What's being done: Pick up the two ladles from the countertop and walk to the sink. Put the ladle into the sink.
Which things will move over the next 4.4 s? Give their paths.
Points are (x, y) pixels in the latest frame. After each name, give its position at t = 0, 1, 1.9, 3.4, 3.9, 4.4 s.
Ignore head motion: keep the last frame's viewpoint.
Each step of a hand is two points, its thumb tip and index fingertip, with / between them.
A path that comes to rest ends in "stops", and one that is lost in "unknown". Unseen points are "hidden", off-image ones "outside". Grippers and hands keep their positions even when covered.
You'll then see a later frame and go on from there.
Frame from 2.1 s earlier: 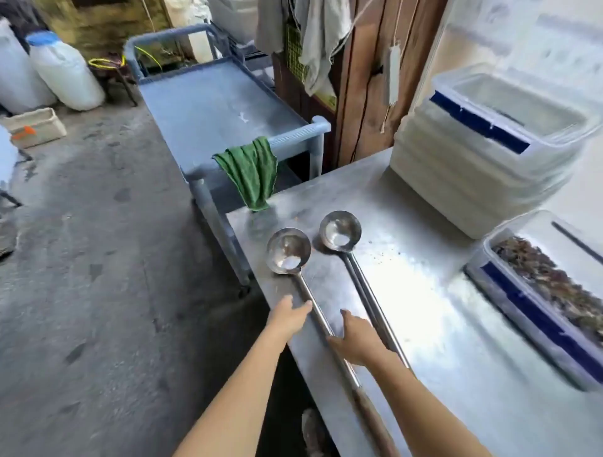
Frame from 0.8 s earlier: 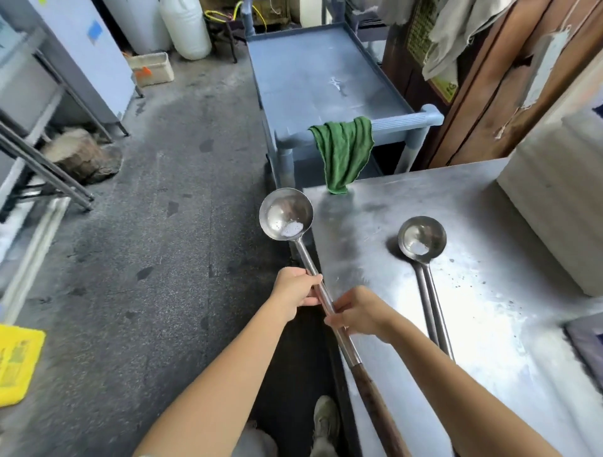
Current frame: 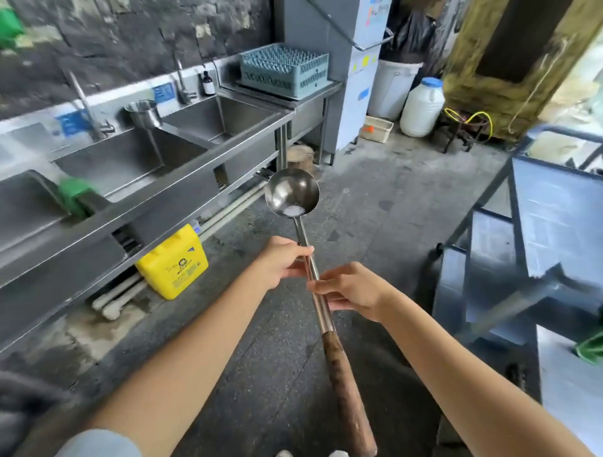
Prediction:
steel ladle with dark wooden handle: (319, 300) (77, 201) outside outside outside outside
left hand: (314, 251)/(309, 252) (66, 188)/(70, 197) outside outside outside outside
right hand: (309, 287)/(311, 291) (67, 203)/(69, 206) outside outside outside outside

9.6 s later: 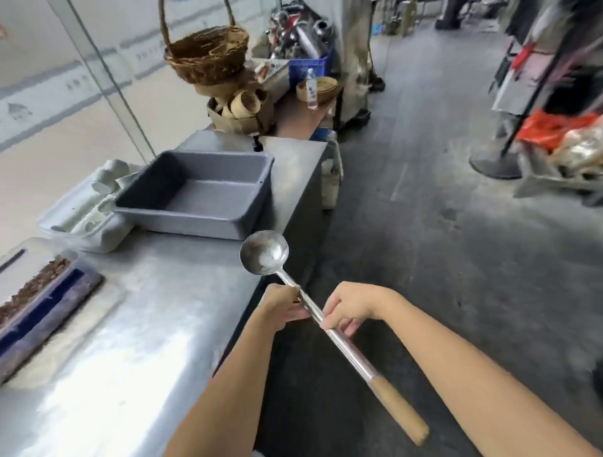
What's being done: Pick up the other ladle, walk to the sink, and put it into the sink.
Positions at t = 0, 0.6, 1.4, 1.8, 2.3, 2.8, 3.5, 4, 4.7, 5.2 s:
steel ladle with light wooden handle: (325, 325) outside outside outside outside outside outside outside outside outside
left hand: (300, 293)/(303, 298) outside outside outside outside outside outside outside outside unknown
right hand: (327, 328)/(326, 326) outside outside outside outside outside outside outside outside unknown

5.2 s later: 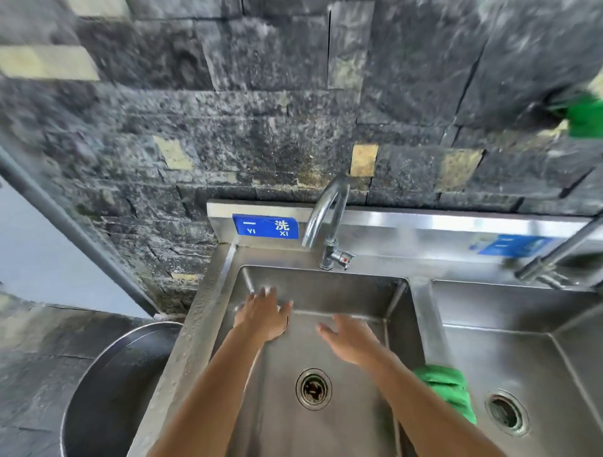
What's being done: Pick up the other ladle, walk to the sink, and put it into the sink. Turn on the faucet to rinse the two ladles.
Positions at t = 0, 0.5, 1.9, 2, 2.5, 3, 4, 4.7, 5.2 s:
steel ladle with light wooden handle: (251, 372) (251, 372) (251, 372) (251, 372) (251, 372) (251, 372) (258, 388) (251, 388) (265, 390)
left hand: (290, 302)/(276, 295) (298, 260)/(277, 240) (327, 262)/(334, 248) (326, 264)/(333, 248) (323, 261)/(331, 239) (324, 262)/(333, 248) (256, 375)/(248, 370) (261, 389)/(251, 378) (264, 395)/(263, 390)
right hand: (318, 324)/(332, 322) (347, 277)/(360, 266) (354, 259)/(355, 263) (354, 259)/(354, 263) (353, 259)/(347, 263) (350, 264)/(345, 264) (315, 353)/(319, 366) (297, 383)/(304, 388) (269, 389)/(264, 394)

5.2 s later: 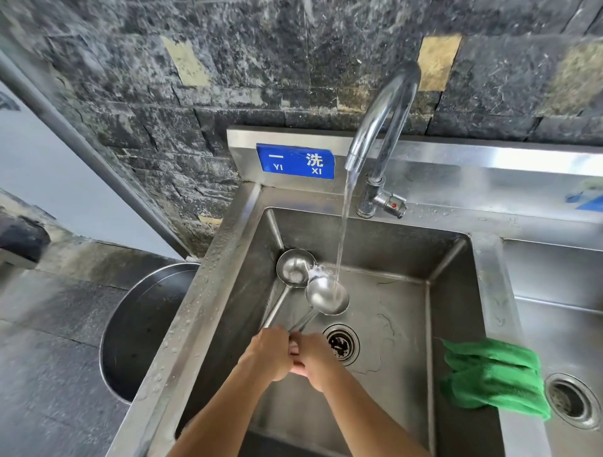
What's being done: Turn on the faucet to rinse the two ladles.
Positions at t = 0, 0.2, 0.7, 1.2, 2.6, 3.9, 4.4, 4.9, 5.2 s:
steel ladle with light wooden handle: (285, 341) (286, 345) (284, 337) (285, 340) (284, 346) (282, 292) (285, 283) (321, 264) (338, 256)
left hand: (283, 349)/(281, 343) (285, 355)/(286, 352) (280, 340)/(286, 330) (283, 345)/(290, 330) (290, 354)/(293, 334) (279, 303)/(291, 290) (278, 294)/(291, 276) (306, 275)/(316, 258) (313, 267)/(321, 251)
right hand: (289, 342)/(283, 347) (296, 351)/(295, 343) (293, 334)/(293, 330) (287, 333)/(288, 337) (300, 333)/(295, 334) (388, 292)/(389, 267) (374, 278)/(366, 265) (408, 268)/(404, 265) (424, 256)/(420, 256)

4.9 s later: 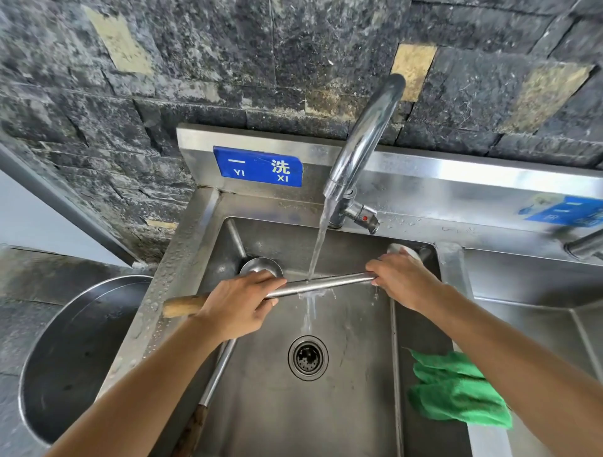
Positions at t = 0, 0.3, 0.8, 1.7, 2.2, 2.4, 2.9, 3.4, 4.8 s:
steel ladle with light wooden handle: (292, 287) (310, 278) (363, 274) (313, 279) (226, 309) (209, 339) (236, 368) (272, 390) outside
left hand: (275, 300)/(286, 279) (283, 289)/(291, 270) (303, 287)/(303, 274) (276, 293)/(272, 279) (250, 309)/(244, 304) (247, 328)/(240, 324) (248, 363)/(233, 377) (277, 358)/(283, 382) (502, 369)/(522, 408)
right hand: (379, 283)/(376, 280) (396, 271)/(392, 271) (473, 276)/(462, 273) (418, 274)/(416, 270) (320, 295)/(313, 288) (303, 308)/(298, 306) (321, 349)/(321, 347) (343, 415)/(338, 397) outside

